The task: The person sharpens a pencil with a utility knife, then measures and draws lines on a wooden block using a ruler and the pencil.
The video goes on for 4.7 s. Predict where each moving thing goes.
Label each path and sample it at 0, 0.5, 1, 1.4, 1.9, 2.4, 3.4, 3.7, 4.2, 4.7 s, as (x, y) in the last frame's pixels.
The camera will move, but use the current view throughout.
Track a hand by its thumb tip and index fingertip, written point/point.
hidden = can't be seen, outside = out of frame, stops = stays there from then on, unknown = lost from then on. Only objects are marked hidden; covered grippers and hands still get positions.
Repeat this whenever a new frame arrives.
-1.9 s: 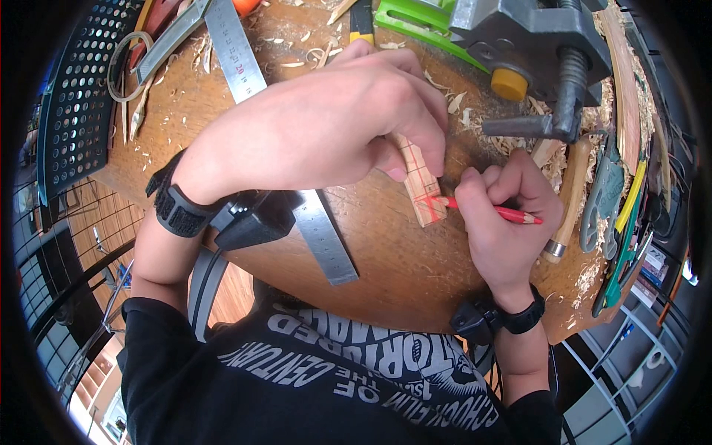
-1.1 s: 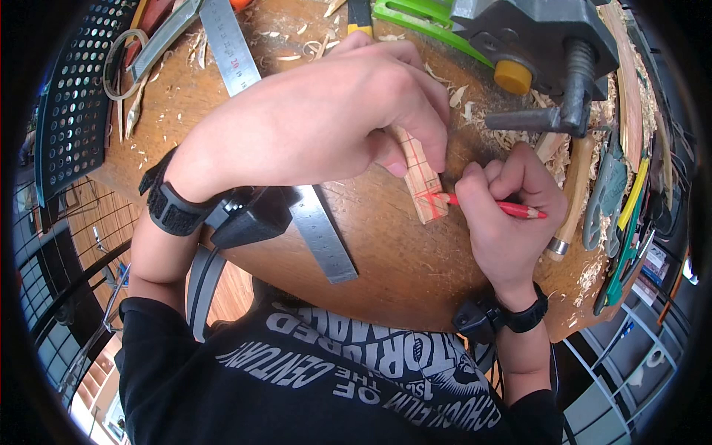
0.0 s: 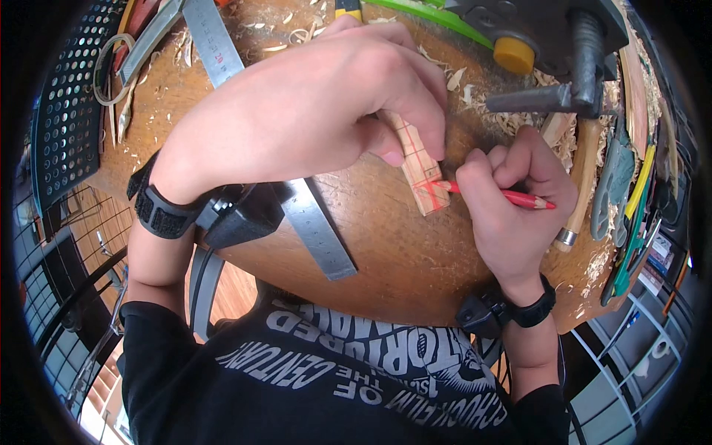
small wooden block with red grid lines: (416, 159) (414, 159) (413, 159) (407, 160) (401, 162) (379, 168) (390, 166) stops
red pencil: (497, 194) (497, 193) (496, 191) (505, 197) (483, 216) (476, 214) stops
left hand: (396, 151)/(435, 143) (398, 156)/(434, 148) (396, 153)/(433, 148) (390, 155)/(429, 156) (391, 146)/(427, 152) (363, 163)/(415, 166) (367, 151)/(432, 173) (369, 159)/(425, 172) stops
right hand: (469, 160)/(506, 194) (470, 157)/(508, 192) (468, 149)/(510, 185) (466, 157)/(511, 177) (443, 175)/(490, 195) (438, 171)/(486, 201) (443, 177)/(483, 214) stops

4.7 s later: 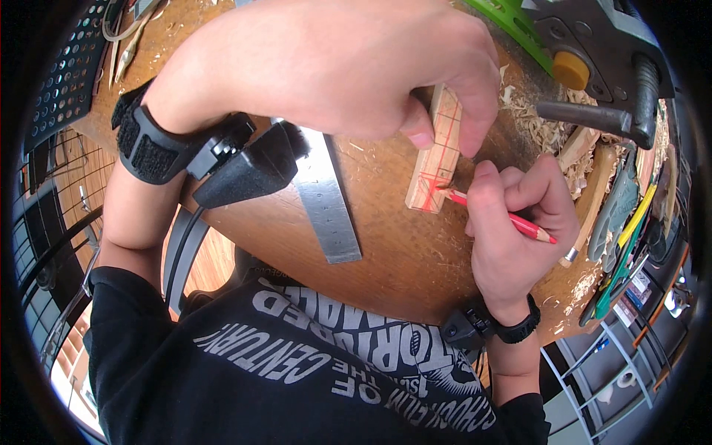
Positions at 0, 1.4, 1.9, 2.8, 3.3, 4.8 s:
red pencil: (498, 215) (499, 214) (498, 214) (501, 215) (495, 204) (516, 219)
left hand: (425, 139)/(477, 162) (423, 124)/(471, 147) (428, 137)/(483, 165) (429, 117)/(468, 142) (424, 127)/(469, 151) (427, 146)/(475, 154)
right hand: (473, 170)/(506, 214) (479, 163)/(517, 209) (479, 163)/(517, 209) (480, 159)/(517, 209) (470, 155)/(510, 201) (500, 167)/(534, 213)

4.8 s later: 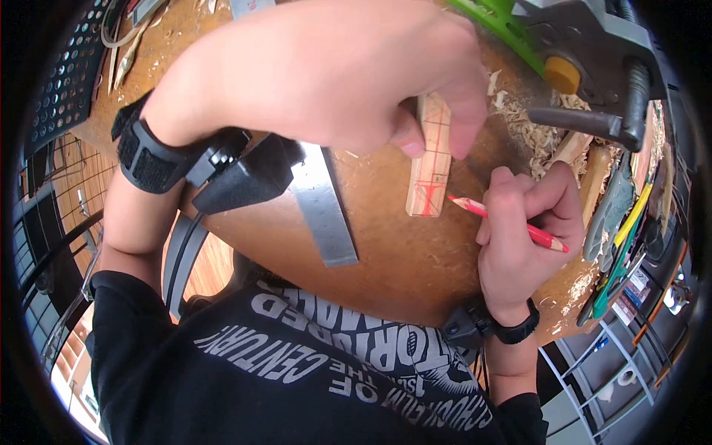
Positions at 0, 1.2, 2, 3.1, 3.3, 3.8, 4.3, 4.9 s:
red pencil: (508, 222) (511, 206) stops
left hand: (419, 153)/(466, 160) (418, 158)/(461, 140) (420, 160)/(462, 142) (421, 159)/(476, 158) (431, 166)/(486, 164) (423, 161)/(473, 158) (425, 161)/(476, 158) (429, 163)/(470, 159)
right hand: (492, 171)/(526, 216) (487, 165)/(521, 206) (482, 166)/(520, 205) (486, 162)/(521, 204) (485, 165)/(520, 204) (484, 166)/(519, 204) (491, 163)/(523, 201) (497, 160)/(527, 197)

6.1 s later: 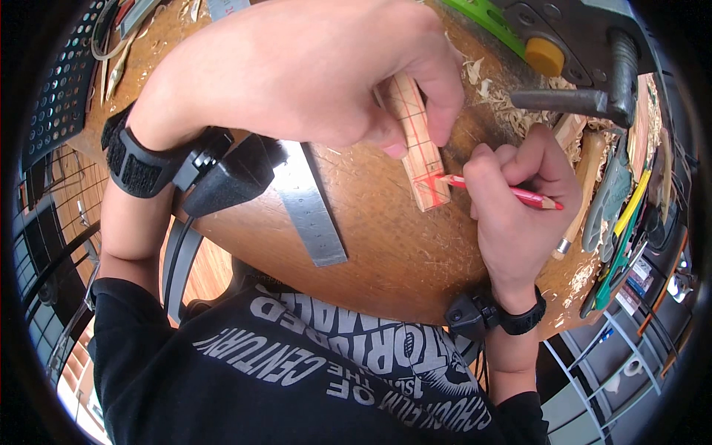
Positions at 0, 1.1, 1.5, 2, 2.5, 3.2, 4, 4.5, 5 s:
small wooden block with red grid lines: (418, 141) (414, 147) (415, 154) (419, 153) (426, 157) (417, 162) (415, 161) (414, 158) (441, 134)
red pencil: (501, 191) (542, 181) (536, 187) (522, 190) (531, 190) (532, 191) (540, 192) (546, 193) (543, 186)
left hand: (408, 157)/(451, 151) (387, 146)/(424, 134) (385, 156)/(436, 156) (393, 152)/(447, 160) (396, 166)/(471, 162) (396, 175)/(452, 158) (393, 172)/(448, 155) (388, 168)/(444, 152) (413, 115)/(485, 97)
right hand: (478, 149)/(515, 186) (527, 126)/(549, 177) (509, 148)/(541, 175) (504, 145)/(529, 185) (515, 145)/(535, 187) (516, 141)/(533, 187) unknown

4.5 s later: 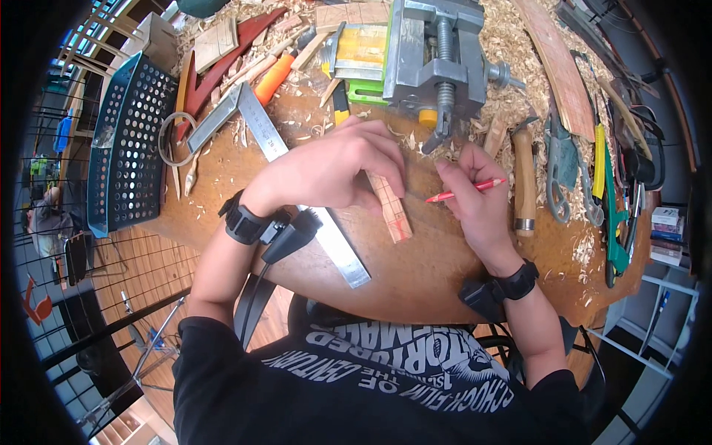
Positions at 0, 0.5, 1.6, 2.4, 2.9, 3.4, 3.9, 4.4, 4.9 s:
small wooden block with red grid lines: (388, 204) (396, 185) (394, 181) (394, 181) (394, 181) (397, 178) (393, 201) (430, 170) (410, 161)
red pencil: (467, 190) (466, 187) (464, 187) (473, 183) (475, 189) (438, 196) (475, 190) (526, 181) (503, 172)
left hand: (373, 212)/(398, 193) (377, 180)/(405, 157) (379, 105)/(325, 119) (376, 99)/(327, 118) (373, 94)/(324, 117) (379, 104)/(337, 118) (382, 101)/(366, 118) (401, 194)/(415, 141) (397, 155)/(403, 129)
right hand: (439, 164)/(463, 187) (438, 160)/(462, 185) (437, 160)/(460, 183) (468, 144)/(450, 179) (434, 186)/(442, 181) (412, 220)/(431, 166) (432, 209)/(451, 163) (469, 191)/(520, 144) (485, 164)/(482, 140)

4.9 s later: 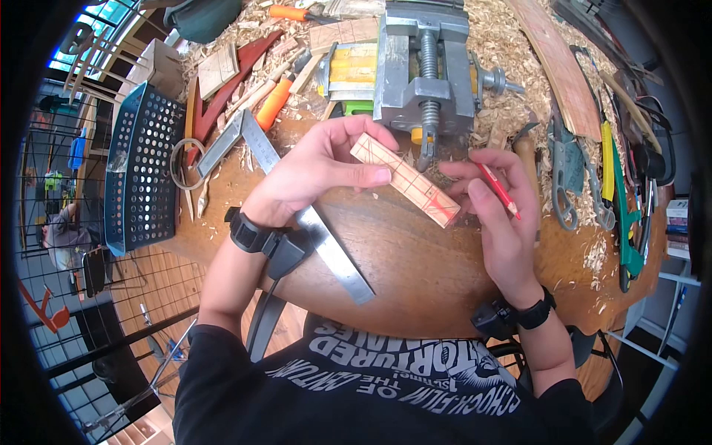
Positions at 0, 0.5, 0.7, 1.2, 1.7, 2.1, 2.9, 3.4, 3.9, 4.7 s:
small wooden block with red grid lines: (405, 180) (401, 203) stops
red pencil: (496, 187) (491, 175) (497, 202) (476, 210) (480, 210) (492, 196) (489, 191) stops
left hand: (388, 177)/(394, 149) (391, 212)/(403, 180) (389, 214)/(401, 183) (386, 213)/(396, 189) (389, 214)/(400, 182) (396, 216)/(401, 194) (199, 358)/(206, 352) (138, 349)/(143, 347) (127, 400)/(148, 392) unknown
right hand: (476, 181)/(474, 154) (482, 166)/(462, 177) (481, 164)/(467, 201) (448, 190)/(472, 207) (455, 182)/(473, 206) (477, 164)/(481, 192) (478, 159)/(477, 187) stops

